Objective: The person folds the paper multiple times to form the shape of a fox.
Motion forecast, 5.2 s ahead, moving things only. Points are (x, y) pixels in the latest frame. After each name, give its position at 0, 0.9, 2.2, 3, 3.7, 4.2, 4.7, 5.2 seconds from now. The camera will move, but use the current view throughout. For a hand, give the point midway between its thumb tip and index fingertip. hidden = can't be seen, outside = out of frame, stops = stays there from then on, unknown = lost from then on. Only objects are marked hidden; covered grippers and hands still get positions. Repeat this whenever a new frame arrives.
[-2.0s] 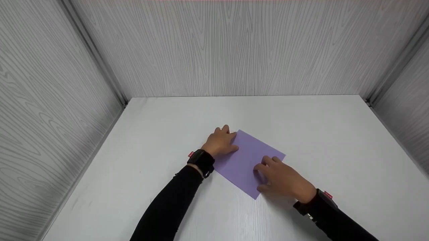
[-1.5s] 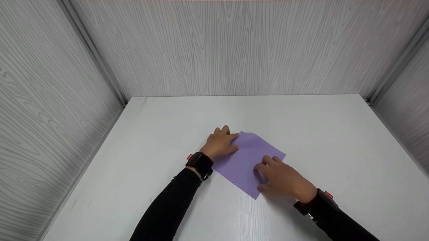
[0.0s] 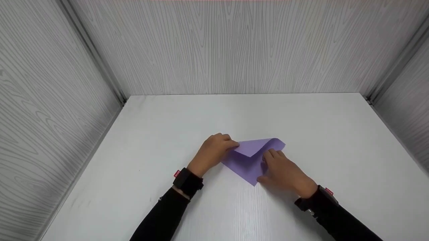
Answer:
left hand: (232, 143) (233, 162) (241, 172) (242, 173) (244, 173) (243, 173) (244, 172) (247, 172)
right hand: (260, 167) (254, 172) (253, 175) stops

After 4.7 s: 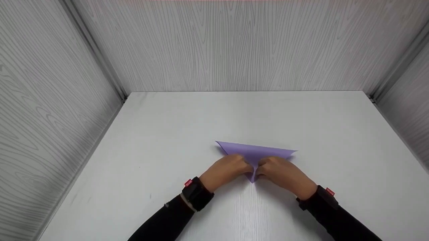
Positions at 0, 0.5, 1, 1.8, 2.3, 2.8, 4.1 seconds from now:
right hand: (251, 176) (253, 175) (253, 174) (254, 173) (255, 174) (255, 174) (272, 148)

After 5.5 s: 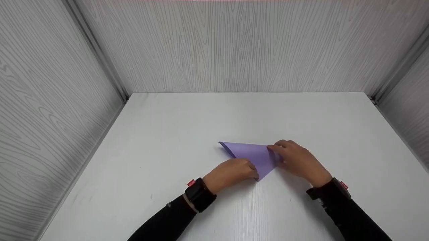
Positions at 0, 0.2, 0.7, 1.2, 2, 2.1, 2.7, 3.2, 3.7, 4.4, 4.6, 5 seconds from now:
right hand: (271, 152) (270, 152) (270, 153) (270, 152) (259, 153) (258, 154) (256, 152) (256, 152) (256, 152) (259, 152) (264, 153) (273, 153)

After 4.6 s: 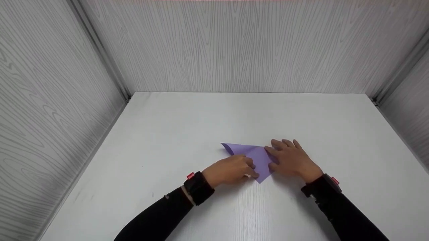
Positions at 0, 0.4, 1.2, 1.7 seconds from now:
right hand: (265, 152) (274, 153) (293, 153) (298, 152)

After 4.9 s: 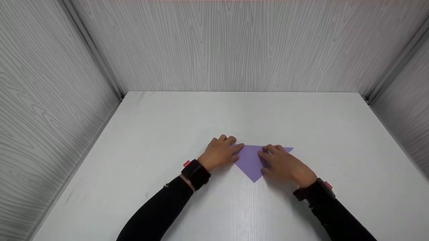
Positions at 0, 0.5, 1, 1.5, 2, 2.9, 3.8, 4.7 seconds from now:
left hand: (238, 146) (232, 146) (222, 145) (215, 144) (207, 143) (230, 141) stops

